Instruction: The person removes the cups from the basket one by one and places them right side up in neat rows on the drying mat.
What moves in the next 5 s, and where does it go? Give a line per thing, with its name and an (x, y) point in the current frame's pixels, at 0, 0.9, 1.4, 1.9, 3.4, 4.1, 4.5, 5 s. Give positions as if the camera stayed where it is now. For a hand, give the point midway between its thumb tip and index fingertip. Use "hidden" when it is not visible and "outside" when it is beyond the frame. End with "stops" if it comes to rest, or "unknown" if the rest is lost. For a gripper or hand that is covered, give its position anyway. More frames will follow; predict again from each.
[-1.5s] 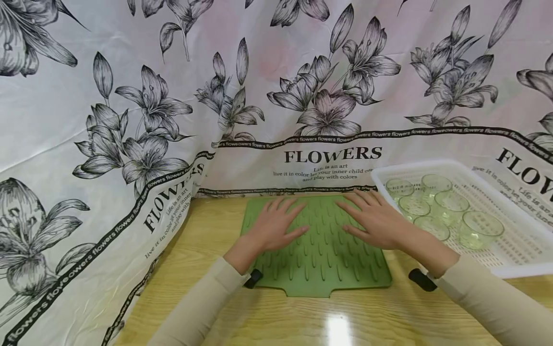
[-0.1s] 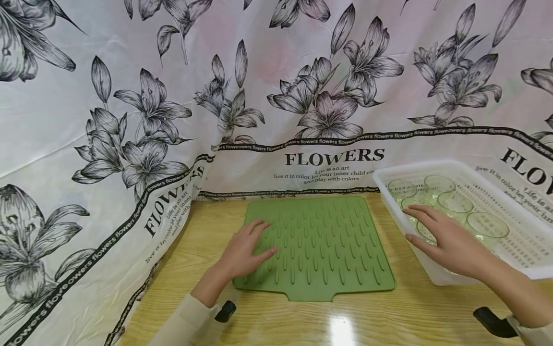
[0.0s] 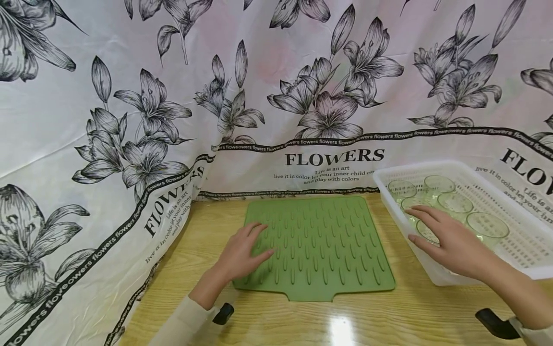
clear green glass cup: (428, 234) (428, 234) (428, 234) (428, 234) (433, 236) (433, 228) (432, 223) (432, 213)
left hand: (276, 235) (257, 251) (258, 255) stops
right hand: (409, 223) (437, 219) (437, 225) (433, 230) (429, 229) (431, 220) (431, 216) (434, 206)

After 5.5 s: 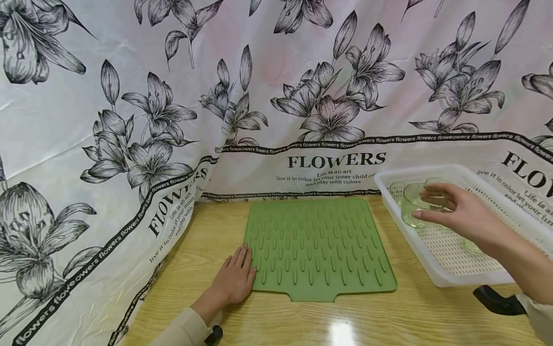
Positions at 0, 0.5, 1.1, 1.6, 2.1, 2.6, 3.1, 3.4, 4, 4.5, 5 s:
clear green glass cup: (419, 205) (404, 203) (385, 200) (367, 198) (352, 201) (334, 203) (323, 203) (315, 204) (304, 206) (296, 212) (285, 220)
right hand: (422, 199) (405, 195) (385, 193) (367, 192) (351, 196) (333, 198) (323, 199) (315, 200) (303, 202) (297, 207) (286, 213)

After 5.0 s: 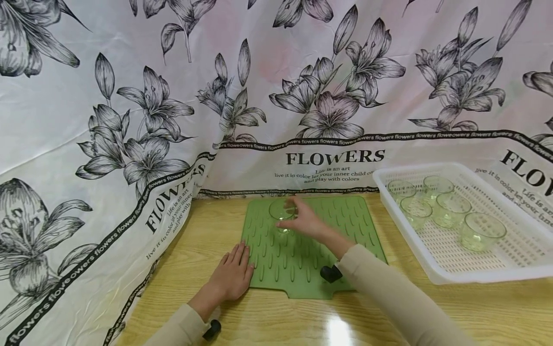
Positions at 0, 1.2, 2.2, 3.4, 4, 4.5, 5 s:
clear green glass cup: (283, 217) (273, 221) stops
right hand: (284, 211) (274, 213) (275, 213) (292, 217) (301, 219) (311, 220) (323, 220)

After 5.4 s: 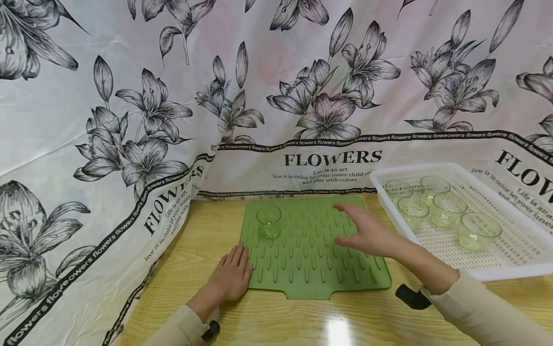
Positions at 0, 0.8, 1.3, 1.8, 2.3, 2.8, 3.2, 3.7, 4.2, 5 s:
right hand: (336, 221) (372, 221) (400, 221) (432, 213) (452, 210) (473, 212) (478, 215) (478, 219) (478, 224) (476, 226)

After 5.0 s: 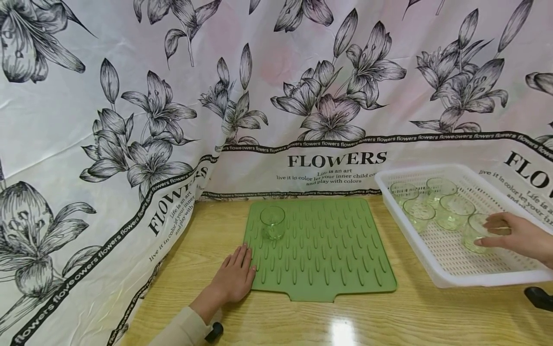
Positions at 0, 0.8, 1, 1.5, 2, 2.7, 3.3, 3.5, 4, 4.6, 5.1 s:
clear green glass cup: (483, 234) (484, 227) (480, 226) (464, 222) (452, 216) (435, 218) (418, 223) (411, 224) (393, 222) (371, 224) (358, 227)
right hand: (483, 228) (483, 220) (479, 218) (459, 215) (450, 208) (432, 211) (416, 214) (410, 216) (392, 215) (369, 216) (357, 221)

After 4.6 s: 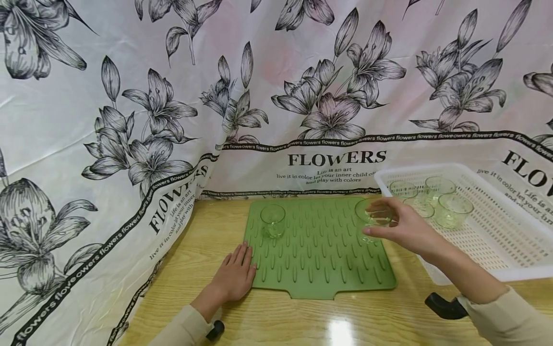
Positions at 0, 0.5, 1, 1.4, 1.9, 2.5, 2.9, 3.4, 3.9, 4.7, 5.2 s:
clear green glass cup: (372, 221) (360, 224) (345, 227) (337, 228) (327, 230) (316, 231) (306, 233) (295, 239) (288, 241) (274, 245) (270, 247)
right hand: (370, 215) (358, 219) (344, 223) (335, 224) (326, 225) (316, 226) (304, 229) (294, 236) (288, 237) (274, 241) (271, 243)

